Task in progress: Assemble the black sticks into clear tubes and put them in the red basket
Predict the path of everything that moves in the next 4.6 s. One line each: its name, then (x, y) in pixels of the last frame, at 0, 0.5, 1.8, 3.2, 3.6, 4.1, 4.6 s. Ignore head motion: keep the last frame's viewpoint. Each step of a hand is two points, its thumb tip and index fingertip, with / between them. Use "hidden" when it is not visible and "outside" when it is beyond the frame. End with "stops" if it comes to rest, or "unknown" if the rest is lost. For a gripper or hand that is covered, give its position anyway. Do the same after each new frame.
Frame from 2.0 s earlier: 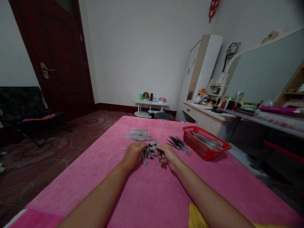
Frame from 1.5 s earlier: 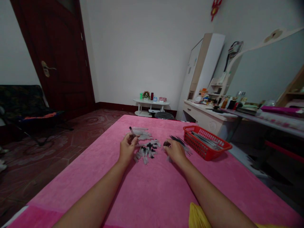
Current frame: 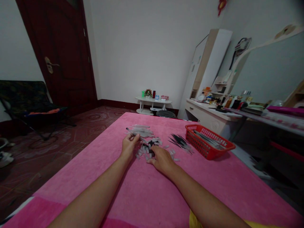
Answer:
clear pen tube: (134, 134) (134, 135) (145, 140) (177, 121) (204, 134) hidden hidden
clear pen cap: (149, 160) (157, 144) (156, 144) hidden hidden hidden hidden
left hand: (140, 135)/(139, 135) (140, 135)/(138, 135) (148, 138)/(144, 139) (139, 136)/(140, 137) (139, 145)/(140, 143) (139, 145)/(140, 144) (140, 144)/(142, 142)
right hand: (148, 162)/(150, 154) (156, 145)/(157, 146) (157, 145)/(155, 145) (185, 127)/(184, 128) (209, 133)/(211, 132) (198, 132)/(197, 130) (180, 148)/(180, 146)

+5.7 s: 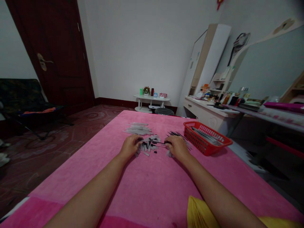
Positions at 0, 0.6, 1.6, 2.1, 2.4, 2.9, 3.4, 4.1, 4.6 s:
clear pen tube: (143, 141) (143, 141) (134, 132) (141, 140) (147, 143) (147, 144) stops
small pen tip: hidden hidden hidden (156, 151) (159, 145) stops
left hand: (142, 142)/(144, 140) (141, 142)/(143, 139) (135, 134)/(136, 131) (142, 139)/(144, 137) (146, 144)/(150, 143) stops
right hand: (167, 144)/(165, 143) (167, 143)/(165, 143) (160, 142)/(159, 141) (157, 151)/(155, 150) (160, 145)/(157, 143) (159, 146)/(157, 144) (160, 144)/(158, 146) (159, 142)/(159, 147) (158, 144)/(159, 147)

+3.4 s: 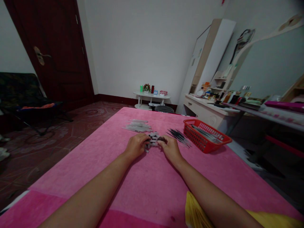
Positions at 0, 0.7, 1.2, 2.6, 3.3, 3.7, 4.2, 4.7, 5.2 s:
clear pen tube: (148, 141) (149, 141) (149, 141) (149, 142) (134, 129) (133, 131) (133, 131) (134, 131) (138, 134)
clear pen cap: hidden hidden hidden hidden hidden hidden (169, 150) (161, 147) (158, 142)
left hand: (147, 142)/(151, 141) (147, 141)/(151, 139) (147, 141)/(151, 140) (147, 143)/(151, 141) (138, 127)/(135, 127) (137, 128)/(135, 129) (137, 129)/(135, 129) (139, 130)/(136, 129) (144, 130)/(141, 130)
right hand: (159, 141)/(158, 143) (159, 138)/(159, 143) (158, 141)/(159, 144) (159, 140)/(160, 147) (161, 140)/(160, 143) (166, 139)/(164, 140) (172, 151)/(169, 149) (164, 148)/(160, 145) (158, 142)/(158, 141)

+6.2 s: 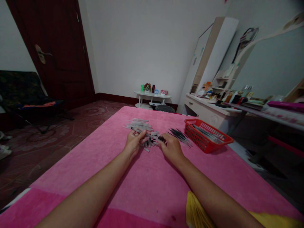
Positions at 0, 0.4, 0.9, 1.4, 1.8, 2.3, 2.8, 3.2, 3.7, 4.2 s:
clear pen tube: (143, 135) (145, 135) (145, 135) (151, 135) (173, 122) (200, 129) hidden hidden hidden hidden
left hand: (147, 130)/(143, 130) (150, 133)/(144, 132) (151, 134)/(145, 133) (155, 136)/(150, 135) (144, 133)/(144, 128) (139, 134)/(140, 128) (140, 135)/(140, 129) (144, 123)/(142, 118) (146, 123)/(143, 119) (142, 127)/(136, 126)
right hand: (159, 141)/(158, 140) (160, 140)/(158, 140) (161, 142)/(159, 143) (157, 143)/(160, 145) (179, 128)/(179, 129) (202, 127)/(203, 126) (172, 139)/(169, 138) (170, 137)/(167, 138) (169, 137)/(166, 138) (168, 139)/(165, 140)

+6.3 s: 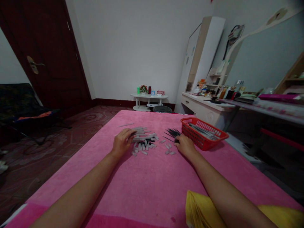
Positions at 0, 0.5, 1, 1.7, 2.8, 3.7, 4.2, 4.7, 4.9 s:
bunch of clear tubes: (137, 134) (131, 133) stops
clear pen tube: (140, 137) (143, 137) (144, 138) (146, 139) (137, 135) (139, 137) (142, 139) (141, 141) (142, 142)
black pen refill stick: (170, 139) (160, 136) (158, 139) (158, 140) hidden hidden hidden hidden hidden
left hand: (134, 136)/(137, 133) (140, 139)/(143, 136) (142, 141)/(145, 138) (143, 143)/(146, 141) (138, 135)/(139, 132) (142, 138)/(143, 136) (144, 141)/(146, 138) (145, 142)/(147, 139) (145, 143)/(148, 139)
right hand: (176, 143)/(176, 142) (168, 138)/(165, 137) (166, 139)/(162, 139) (167, 140)/(162, 140) (164, 143)/(162, 142) (154, 141)/(153, 140) (154, 137)/(155, 136) (152, 141)/(151, 138) (152, 142)/(150, 139)

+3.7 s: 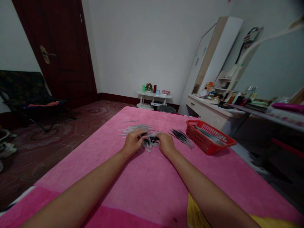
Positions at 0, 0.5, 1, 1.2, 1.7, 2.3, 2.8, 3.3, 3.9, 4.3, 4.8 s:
clear pen tube: (144, 134) (147, 136) (146, 139) (147, 139) (148, 140) stops
left hand: (147, 136)/(149, 134) (149, 138)/(151, 135) (150, 140)/(152, 137) (150, 141)/(153, 137) (150, 142)/(152, 140) stops
right hand: (158, 140)/(157, 139) (159, 136)/(160, 135) (157, 140)/(156, 137) (157, 140)/(155, 137) (157, 141)/(154, 139) (155, 140)/(155, 140) (156, 139)/(156, 143) (156, 140)/(156, 145) (156, 141)/(157, 146) (158, 139)/(157, 140) (157, 140)/(158, 146)

